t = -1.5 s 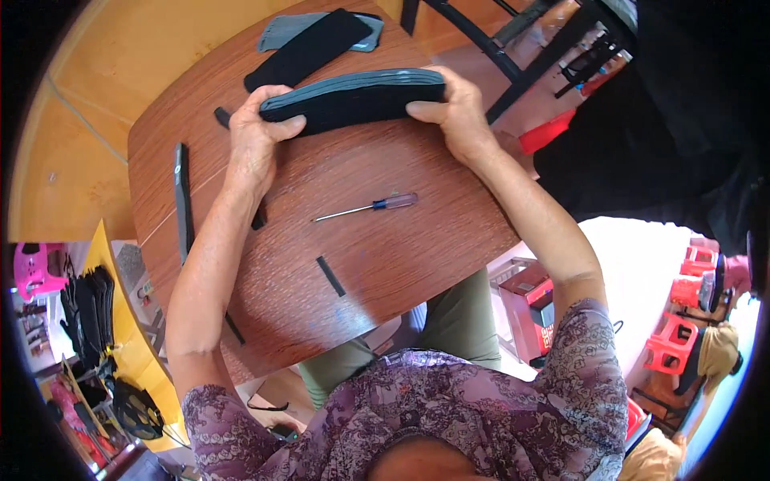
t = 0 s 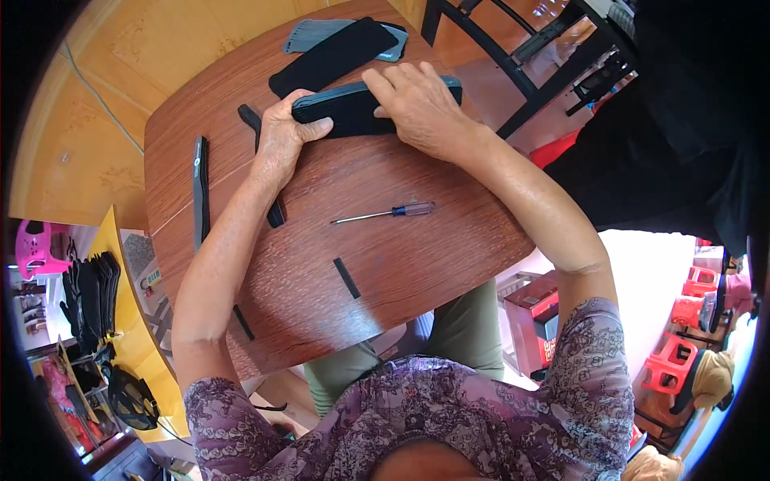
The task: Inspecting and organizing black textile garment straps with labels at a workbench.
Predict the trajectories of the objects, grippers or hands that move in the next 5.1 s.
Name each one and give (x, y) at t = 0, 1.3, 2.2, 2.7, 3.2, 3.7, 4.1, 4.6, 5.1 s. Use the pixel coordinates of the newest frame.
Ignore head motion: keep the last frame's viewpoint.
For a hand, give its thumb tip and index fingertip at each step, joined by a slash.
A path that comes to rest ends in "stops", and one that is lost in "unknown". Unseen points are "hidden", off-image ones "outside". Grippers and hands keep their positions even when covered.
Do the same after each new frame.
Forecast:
gray labeled strap sheet with black backing: (361, 115) (374, 104) (377, 115) (376, 115) (377, 111) (378, 105) (376, 109) (377, 109) (368, 108)
gray labeled strap stack: (351, 90) (363, 76) (370, 88) (371, 92) (375, 81) (376, 83) (376, 82) (377, 135) (370, 76)
left hand: (334, 124)/(327, 104) (336, 111)/(333, 100) (338, 124)/(336, 99) (340, 127)/(336, 106) (331, 116)/(327, 99) (332, 123)/(327, 103) (327, 121)/(325, 96) (324, 112)/(320, 99) (321, 115)/(322, 96)
right hand: (386, 102)/(380, 91) (401, 91)/(399, 75) (397, 103)/(393, 89) (418, 115)/(413, 73) (428, 97)/(425, 82) (432, 98)/(429, 83) (431, 100)/(427, 86) (428, 94)/(426, 84) (430, 100)/(423, 68)

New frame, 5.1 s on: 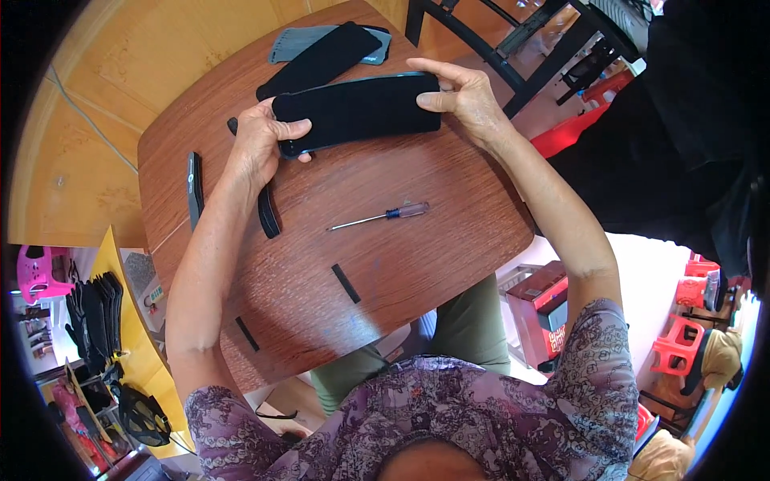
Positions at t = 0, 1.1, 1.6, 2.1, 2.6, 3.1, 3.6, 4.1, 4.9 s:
gray labeled strap sheet with black backing: (357, 112) (403, 139) (392, 147) (388, 151) (381, 152) stops
gray labeled strap stack: (357, 79) (329, 76) (303, 39) (298, 41) (337, 99) (335, 104) (338, 104) (322, 103) (323, 114)
left hand: (312, 122)/(310, 102) (279, 95)/(282, 86) (253, 68)/(255, 60) (246, 69)/(248, 64) (285, 111)/(290, 105) (292, 115)/(296, 108) (293, 113)/(296, 103) (270, 101)/(273, 97) (273, 118)/(270, 103)
right hand: (418, 100)/(410, 68) (466, 123)/(465, 110) (452, 132)/(450, 122) (469, 125)/(448, 121) (380, 35)/(391, 21) (354, 46)/(363, 25) (361, 37)/(365, 25) (380, 37)/(386, 28) (383, 43)/(381, 30)

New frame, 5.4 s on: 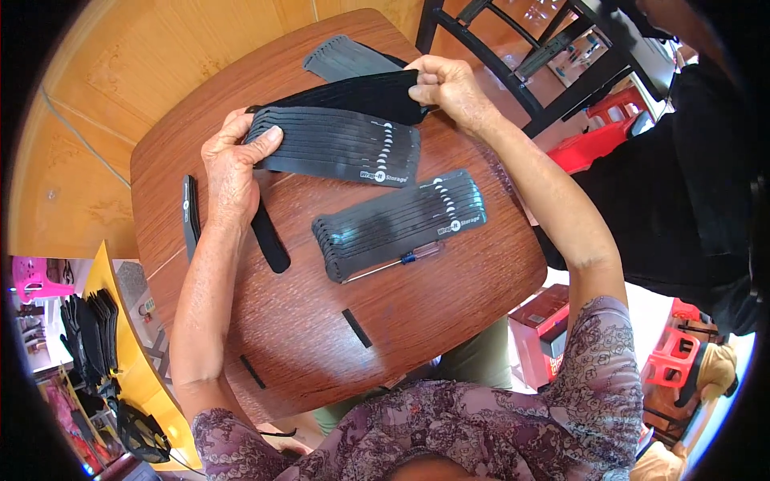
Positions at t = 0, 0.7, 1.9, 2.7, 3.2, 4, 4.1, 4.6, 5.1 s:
gray labeled strap stack: (336, 143) (308, 114) (350, 128) (345, 85) (375, 66) (377, 86) (376, 84) (375, 125) (328, 85)
black strap sheet: (346, 95) (306, 71) (351, 106) hidden hidden hidden hidden hidden hidden
left hand: (282, 136)/(277, 118) (238, 131)/(224, 110) (294, 149)/(284, 115) (293, 85)/(283, 66) (328, 53)/(318, 41) (332, 81)/(327, 48) (328, 82)/(323, 39) (324, 136)/(303, 87) (276, 77)/(279, 65)
right hand: (411, 90)/(404, 78) (420, 103)/(405, 66) (407, 118)/(422, 64) (417, 94)/(411, 78) (415, 75)/(426, 65) (428, 92)/(431, 56) (431, 93)/(435, 52) (424, 135)/(432, 57) (399, 45)/(414, 1)

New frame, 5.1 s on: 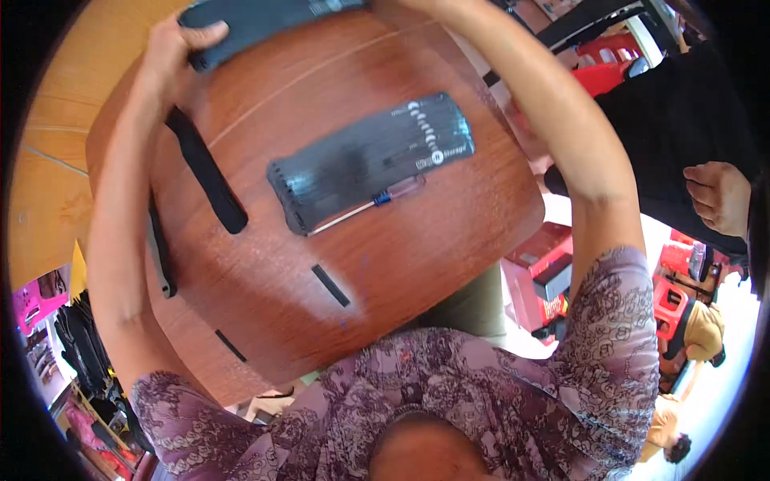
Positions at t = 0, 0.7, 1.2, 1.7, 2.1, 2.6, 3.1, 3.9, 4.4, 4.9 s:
gray labeled strap sheet with black backing: (371, 159) (371, 159) (371, 159) (357, 163) (370, 151) (339, 227) (296, 340) (284, 320) (278, 318) (288, 322)
gray labeled strap stack: (274, 18) (237, 61) (150, 259) (150, 259) (150, 259) (150, 259) hidden hidden hidden hidden
screwdriver with blue translucent handle: (380, 198) (380, 198) (382, 219) (300, 97) (298, 105) (298, 105) (298, 105) (298, 105) (298, 105) hidden
left hand: (218, 22)/(222, 11) (266, 251)/(266, 231) (294, 324)/(289, 315) (309, 184)/(271, 179) (304, 182)/(285, 184) (253, 268)/(234, 276) (258, 364)/(245, 368) (246, 352)/(219, 337) (243, 349)/(213, 333) (251, 356)/(216, 336)
right hand: outside (452, 151)/(457, 129) (415, 192)/(404, 194) (328, 80)/(313, 72) (402, 79)/(399, 65) (465, 168)/(448, 144) (368, 296)/(367, 282) (350, 282)/(354, 264) (338, 277)/(347, 252) (356, 285)/(357, 261)

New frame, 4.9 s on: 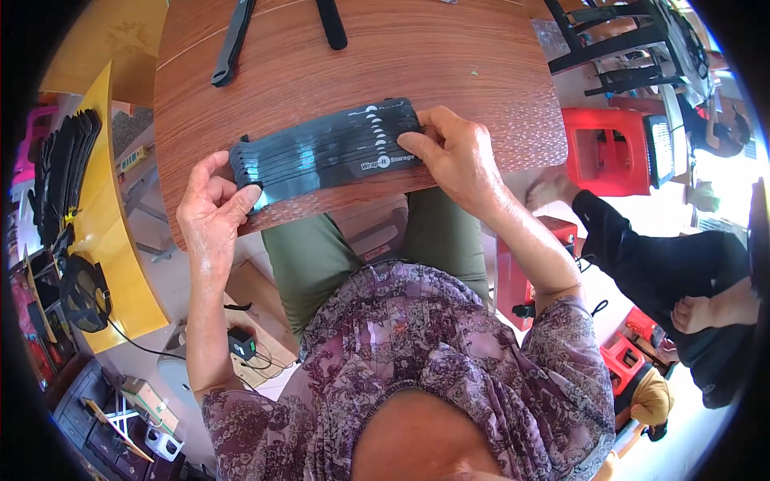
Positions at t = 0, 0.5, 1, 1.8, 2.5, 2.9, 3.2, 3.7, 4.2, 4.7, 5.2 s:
gray labeled strap sheet with black backing: (327, 150) (326, 148) (324, 150) (316, 151) (333, 142) (331, 142) (331, 135) (339, 129) (340, 125) (307, 146) (307, 149)
left hand: (257, 188)/(230, 154) (252, 182)/(219, 159) (298, 216)/(255, 144) (264, 198)/(247, 175) (312, 184)/(306, 164) (319, 184)/(323, 163) (350, 178)/(357, 155) (349, 177)/(361, 150) (354, 175)/(365, 147) (383, 167)/(396, 141) (385, 160)/(393, 146)
right hand: (409, 140)/(415, 123) (408, 133)/(425, 120) (382, 186)/(390, 107) (424, 152)/(418, 133) (416, 161)/(413, 144) (413, 159)/(412, 143) (414, 159)/(411, 144) (412, 160)/(413, 147) (429, 156)/(432, 140) (422, 159)/(426, 145) (421, 160)/(423, 146)

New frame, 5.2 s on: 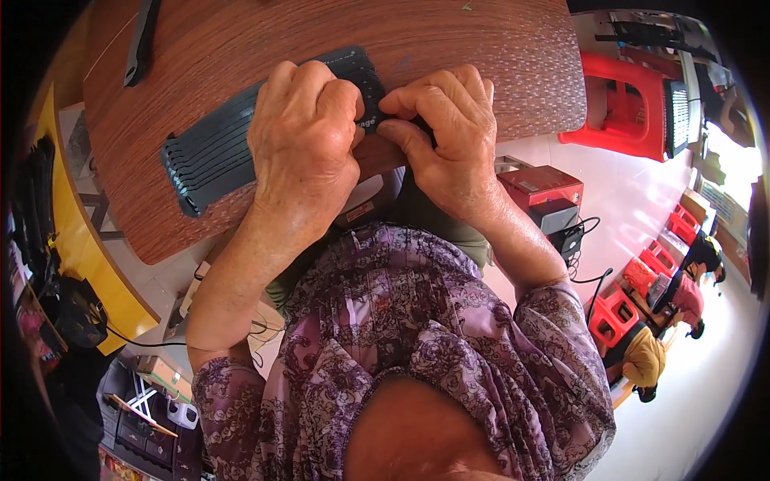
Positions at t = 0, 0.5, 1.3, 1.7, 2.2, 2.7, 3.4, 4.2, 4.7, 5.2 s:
gray labeled strap sheet with black backing: (241, 135) (271, 94) (273, 103) (274, 97) (277, 89) (285, 86) (336, 100) (287, 140) stops
left hand: (345, 129)/(351, 114) (344, 143)/(340, 115) (313, 154)/(307, 126) (312, 153)/(308, 120) (310, 153)/(310, 122) (309, 150)/(311, 124) (321, 104)/(303, 92) (333, 100)/(303, 79) stops
right hand: (394, 124)/(395, 107) (387, 129)/(390, 105) (390, 127)/(392, 107) (384, 130)/(385, 106) (383, 131)/(379, 110) (385, 131)/(373, 106) (383, 128)/(379, 109) (381, 123)/(382, 107) (379, 121)/(386, 108) (389, 117)/(391, 100)

